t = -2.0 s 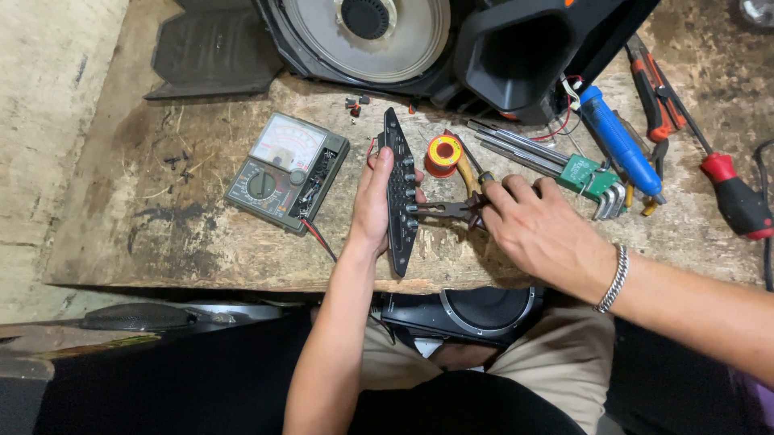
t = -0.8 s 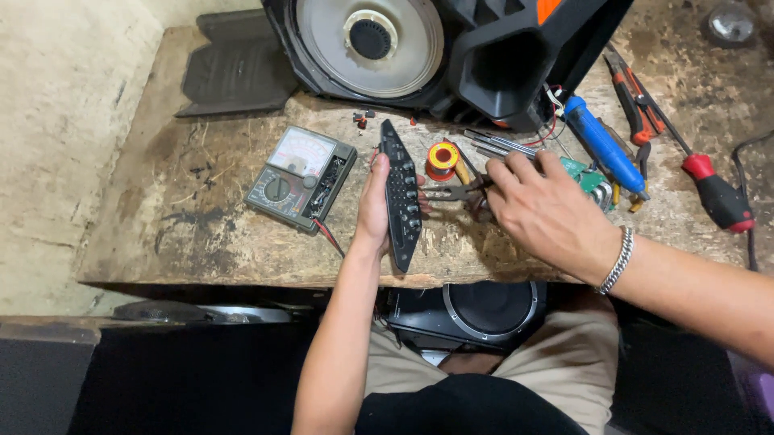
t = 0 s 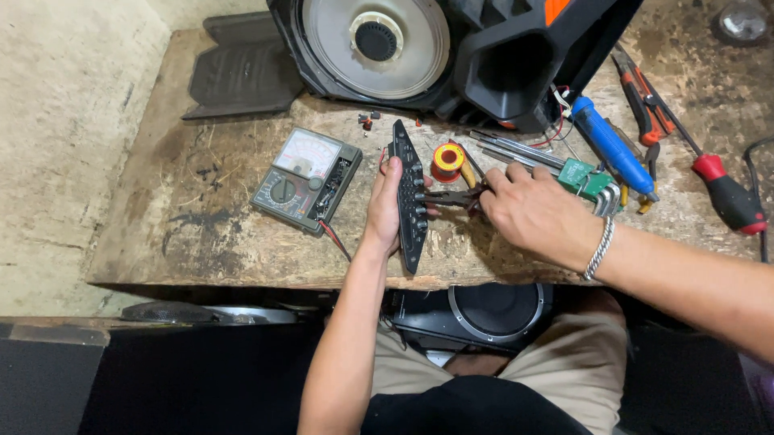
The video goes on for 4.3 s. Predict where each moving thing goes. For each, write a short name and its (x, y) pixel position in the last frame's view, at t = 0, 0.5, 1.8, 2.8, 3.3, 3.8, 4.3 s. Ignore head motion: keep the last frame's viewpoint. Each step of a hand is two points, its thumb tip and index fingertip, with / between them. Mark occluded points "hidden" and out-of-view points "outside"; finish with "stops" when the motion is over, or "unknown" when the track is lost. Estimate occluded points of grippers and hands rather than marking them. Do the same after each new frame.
dark-handled long-nose pliers: (469, 198) (470, 192) (469, 189) (481, 216) (466, 192) (473, 218) (471, 196)
left hand: (393, 160)/(408, 168) (390, 161)/(408, 170) (388, 158)/(417, 171) (412, 158)/(422, 169) (388, 154)/(424, 173) (409, 157)/(419, 167) (390, 156)/(424, 173)
right hand: (497, 211)/(500, 205) (508, 210)/(506, 195) (506, 202)/(504, 188) (512, 237)/(502, 225) (503, 201)/(499, 184) (474, 235)/(484, 257) (503, 209)/(497, 190)

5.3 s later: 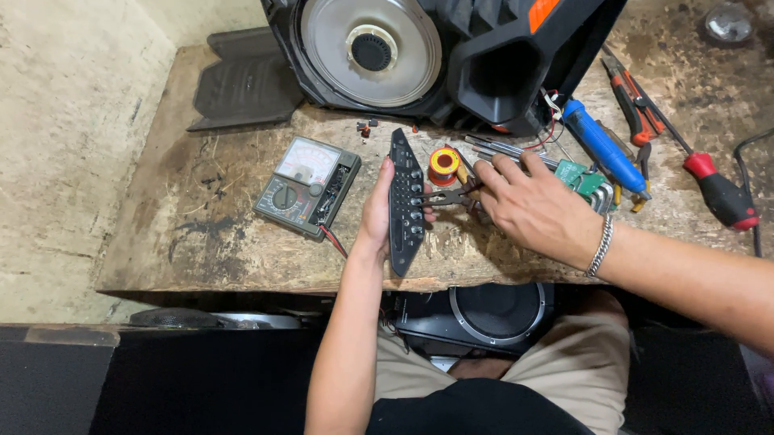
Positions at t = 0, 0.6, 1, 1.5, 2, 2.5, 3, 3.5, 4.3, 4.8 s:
dark-handled long-nose pliers: (463, 196) (469, 186) (460, 182) (466, 210) (464, 182) (461, 183) (469, 189) (459, 181) (459, 186) (458, 179)
left hand: (387, 162)/(420, 175) (387, 163)/(418, 178) (394, 166)/(423, 173) (410, 168)/(421, 175) (395, 165)/(417, 178) (394, 165)/(419, 176) (395, 164)/(415, 176) (387, 161)/(424, 180) stops
right hand: (498, 204)/(497, 195) (507, 195)/(508, 187) (495, 192)/(491, 177) (472, 231)/(486, 249) (502, 191)/(499, 180) (495, 192)/(494, 180) (486, 219)/(497, 204) (497, 194)/(489, 174) (497, 193)/(495, 183) (494, 190)/(488, 171)

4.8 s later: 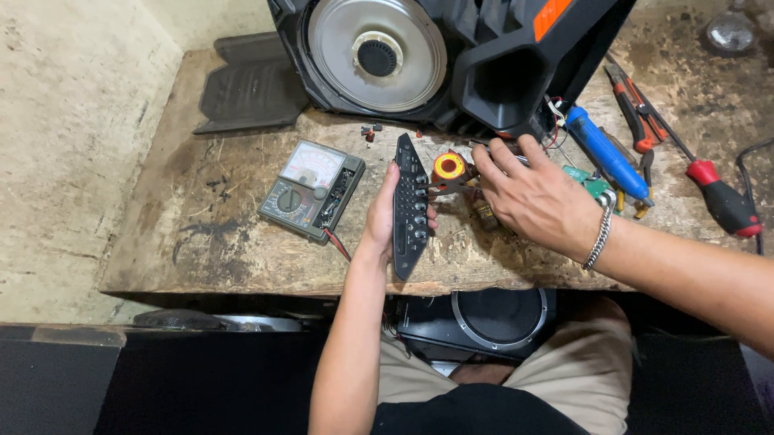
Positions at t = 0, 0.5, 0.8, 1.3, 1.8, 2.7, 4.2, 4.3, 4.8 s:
dark-handled long-nose pliers: (462, 184) (471, 207) (464, 186) (462, 187) (467, 185) (466, 193) (512, 172) stops
left hand: (391, 166)/(429, 186) (397, 168)/(419, 181) (396, 166)/(424, 185) (397, 170)/(423, 184) (398, 172)/(419, 184) (400, 173)/(415, 181) (390, 163)/(403, 169) (395, 164)/(407, 174) (388, 157)/(402, 167)
right hand: (498, 195)/(491, 175) (485, 229)/(496, 227) (502, 198)/(504, 191) (493, 198)/(501, 194) (503, 194)/(503, 190) (498, 206)/(502, 199) (419, 184)/(428, 186) (419, 184)/(428, 185) (417, 191)/(431, 196)

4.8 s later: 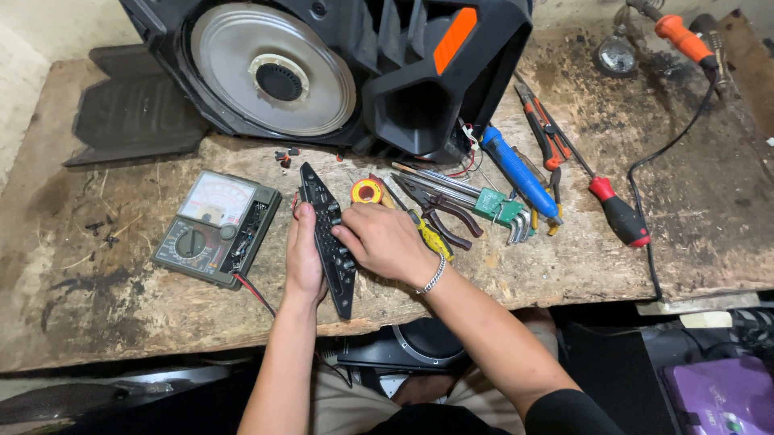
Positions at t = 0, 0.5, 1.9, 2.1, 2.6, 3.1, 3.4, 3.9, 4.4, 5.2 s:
black control panel with knobs: (329, 239) (327, 238) (310, 233) (328, 237) (325, 240) stops
dark-handled long-nose pliers: (431, 203) (431, 203) (431, 203) (431, 203) (430, 206) (437, 198) (406, 209) (370, 217) (377, 241) (370, 214)
left hand: (299, 197)/(317, 206) (294, 196)/(320, 200) (275, 204)/(298, 208) (303, 202)/(323, 206) (298, 201)/(322, 206) (304, 204)/(324, 211) (309, 203)/(326, 214) (310, 203)/(327, 215) (326, 206)/(334, 210) (309, 200)/(329, 211)
right hand: (336, 229)/(352, 232) (335, 226)/(346, 227) (332, 254)/(339, 250) (363, 202)/(357, 198) (435, 226)/(445, 215) (450, 210)/(463, 201) (431, 219)/(444, 213) (410, 220)/(410, 212) (394, 246)/(405, 268) (409, 216)/(411, 208)

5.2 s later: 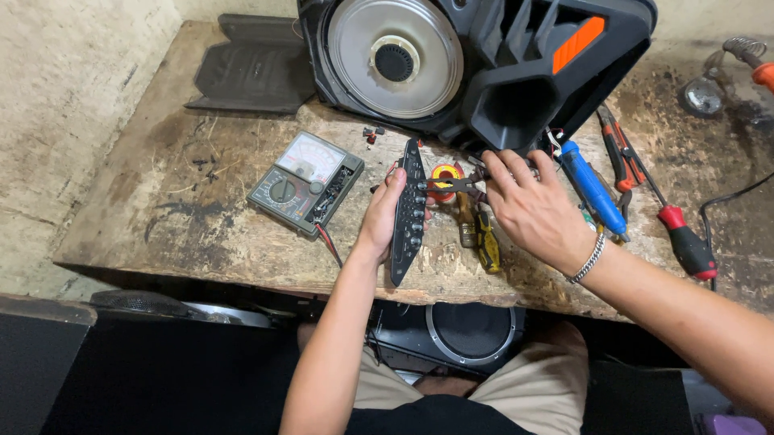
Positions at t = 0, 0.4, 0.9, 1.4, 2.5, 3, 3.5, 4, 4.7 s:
dark-handled long-nose pliers: (468, 184) (466, 209) (472, 187) (470, 216) (474, 208) (471, 189) (468, 213) (472, 184) (470, 188)
right hand: (498, 195)/(499, 189) (464, 220)/(470, 245) (505, 197)/(505, 190) (473, 232)/(475, 253) (474, 222)/(477, 243) (500, 201)/(501, 195) (468, 226)/(481, 242) (503, 193)/(508, 191) (498, 201)/(498, 197)

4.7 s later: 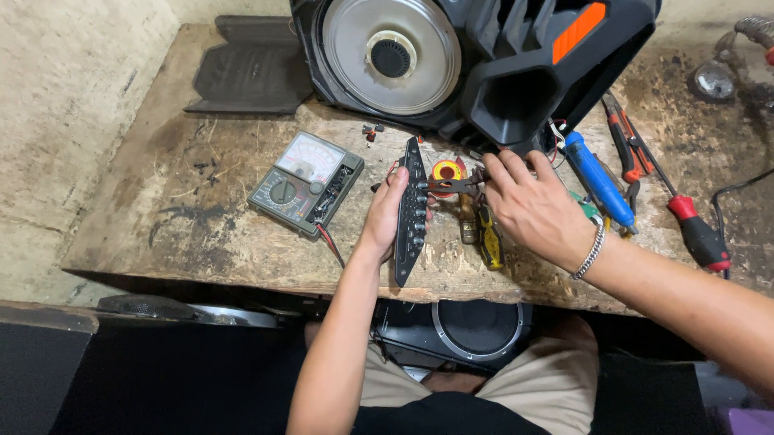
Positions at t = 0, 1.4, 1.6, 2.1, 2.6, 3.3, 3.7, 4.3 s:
dark-handled long-nose pliers: (468, 185) (468, 182) (467, 182) (467, 197) (468, 184) (466, 183) (504, 178) (497, 173)
left hand: (403, 170)/(412, 185) (402, 168)/(412, 184) (403, 168)/(411, 185) (410, 172)/(412, 185) (404, 169)/(413, 185) (403, 170)/(411, 183) (393, 168)/(406, 179) (398, 165)/(402, 173)
right hand: (499, 197)/(499, 192) (503, 195)/(502, 188) (500, 194)/(498, 185) (486, 220)/(494, 217) (500, 195)/(497, 188) (495, 193)/(496, 183) (512, 208)/(525, 197) (417, 173)/(428, 179)

